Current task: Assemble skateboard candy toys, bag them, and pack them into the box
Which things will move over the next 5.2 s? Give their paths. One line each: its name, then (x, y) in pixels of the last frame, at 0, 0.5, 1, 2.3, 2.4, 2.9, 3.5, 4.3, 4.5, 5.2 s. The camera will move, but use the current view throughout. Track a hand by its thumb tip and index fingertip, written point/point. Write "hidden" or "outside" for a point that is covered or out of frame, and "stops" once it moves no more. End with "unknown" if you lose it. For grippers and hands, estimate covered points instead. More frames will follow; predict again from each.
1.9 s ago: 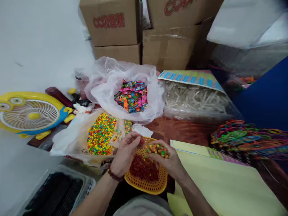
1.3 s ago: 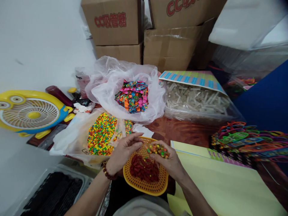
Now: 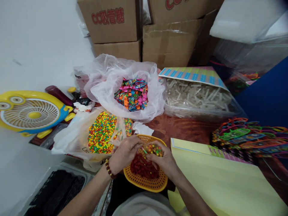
bunch of clear candy-filled tubes: (154, 150) (168, 143) (162, 147) (156, 148) (154, 146) (167, 141) (162, 148) (157, 152) (157, 152) (160, 143)
left hand: (141, 143)/(144, 149) (149, 149)/(152, 151) (146, 139)/(147, 139) (148, 142)/(150, 143) (148, 140)/(149, 141) (144, 149)/(146, 152) (143, 137)/(145, 137) (146, 143)/(151, 145) (147, 144)/(151, 147) (146, 133)/(149, 131)
right hand: (145, 154)/(147, 147) (160, 143)/(162, 139) (156, 152)/(155, 145) (148, 152)/(147, 146) (148, 151)/(147, 145) (158, 142)/(161, 138) (155, 154)/(154, 146) (149, 157)/(147, 149) (148, 157)/(146, 149) (154, 147)/(153, 142)

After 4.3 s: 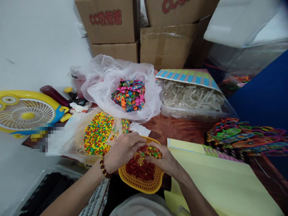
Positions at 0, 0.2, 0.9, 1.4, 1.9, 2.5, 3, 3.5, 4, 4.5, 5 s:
bunch of clear candy-filled tubes: (153, 152) (153, 152) (156, 144) (165, 141) (156, 144) (151, 145) (153, 145) (162, 139) (156, 146) (151, 150) (150, 148)
left hand: (142, 143)/(147, 145) (143, 144)/(147, 148) (143, 134)/(145, 132) (155, 153)/(158, 153) (142, 136)/(145, 137) (143, 139)/(144, 144) (147, 139)/(147, 140) (144, 156)/(150, 161) (138, 140)/(140, 140) (147, 141)/(148, 143) (146, 140)/(148, 141)
right hand: (145, 158)/(143, 150) (144, 157)/(142, 149) (150, 147)/(149, 143) (158, 142)/(159, 138) (150, 148)/(150, 142) (145, 149)/(143, 143) (147, 146)/(145, 140) (156, 141)/(157, 135) (149, 149)/(148, 143) (143, 154)/(140, 144) (143, 151)/(139, 144)

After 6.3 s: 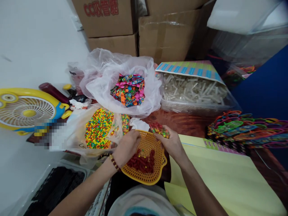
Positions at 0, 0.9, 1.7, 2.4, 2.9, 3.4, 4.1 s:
bunch of clear candy-filled tubes: (160, 130) (152, 136) (153, 140) (164, 127) (160, 132) (155, 136) (155, 136)
left hand: (140, 138)/(142, 138) (145, 129)/(151, 126) (151, 131)/(150, 137) (151, 148)/(153, 148) (146, 136)/(151, 134) stops
right hand: (153, 133)/(153, 129) (146, 141)/(144, 136) (145, 142)/(144, 139) (158, 130)/(160, 128) (154, 135)/(152, 129) (146, 140)/(146, 135) (147, 139)/(147, 137)

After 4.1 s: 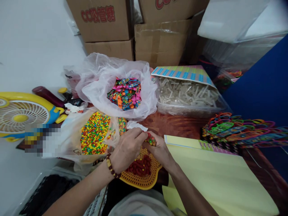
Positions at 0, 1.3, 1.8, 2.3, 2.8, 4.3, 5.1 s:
bunch of clear candy-filled tubes: (151, 140) (148, 140) (147, 140) (148, 133) (154, 132) (148, 140) (154, 131)
left hand: (143, 138)/(147, 139) (143, 133)/(143, 135) (144, 134)/(143, 137) (143, 131)/(143, 127) unknown
right hand: (143, 143)/(143, 141) (138, 143)/(139, 140) (137, 144)/(138, 141) (141, 138)/(143, 134) (147, 134)/(149, 131) (140, 141)/(140, 140) (148, 135)/(148, 129)

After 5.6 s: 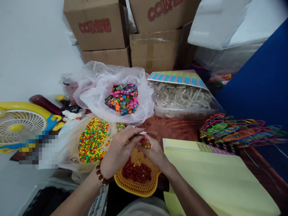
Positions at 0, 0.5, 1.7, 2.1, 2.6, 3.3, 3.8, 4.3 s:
bunch of clear candy-filled tubes: (145, 142) (145, 144) (151, 134) (149, 135) (144, 136) (143, 136) (147, 138) (147, 142)
left hand: (140, 138)/(146, 135) (142, 138)/(146, 141) (144, 166)/(146, 168) (145, 168)/(148, 169) (136, 146)/(139, 145) (116, 143)/(117, 147) (134, 158)/(139, 152) (146, 140)/(147, 143)
right hand: (136, 145)/(135, 140) (137, 145)/(135, 142) (146, 137)/(146, 134) (145, 139)/(145, 135) (139, 140)/(139, 134) (137, 139)/(138, 136) (141, 142)/(140, 134) (140, 142)/(137, 139)

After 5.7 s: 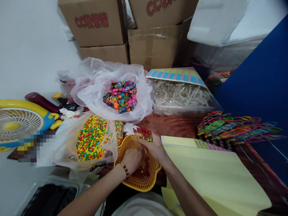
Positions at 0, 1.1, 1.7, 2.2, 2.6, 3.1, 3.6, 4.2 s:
bunch of clear candy-filled tubes: (144, 134) (142, 134) (139, 136) (138, 136) (138, 138) (139, 140) (138, 142) (138, 143)
right hand: (139, 139)/(138, 133) (137, 139)/(136, 130) (134, 140)/(134, 133) (133, 139)/(133, 135) (131, 140)/(131, 137) (132, 141)/(129, 139) (132, 143)/(132, 143) (132, 143)/(130, 142)

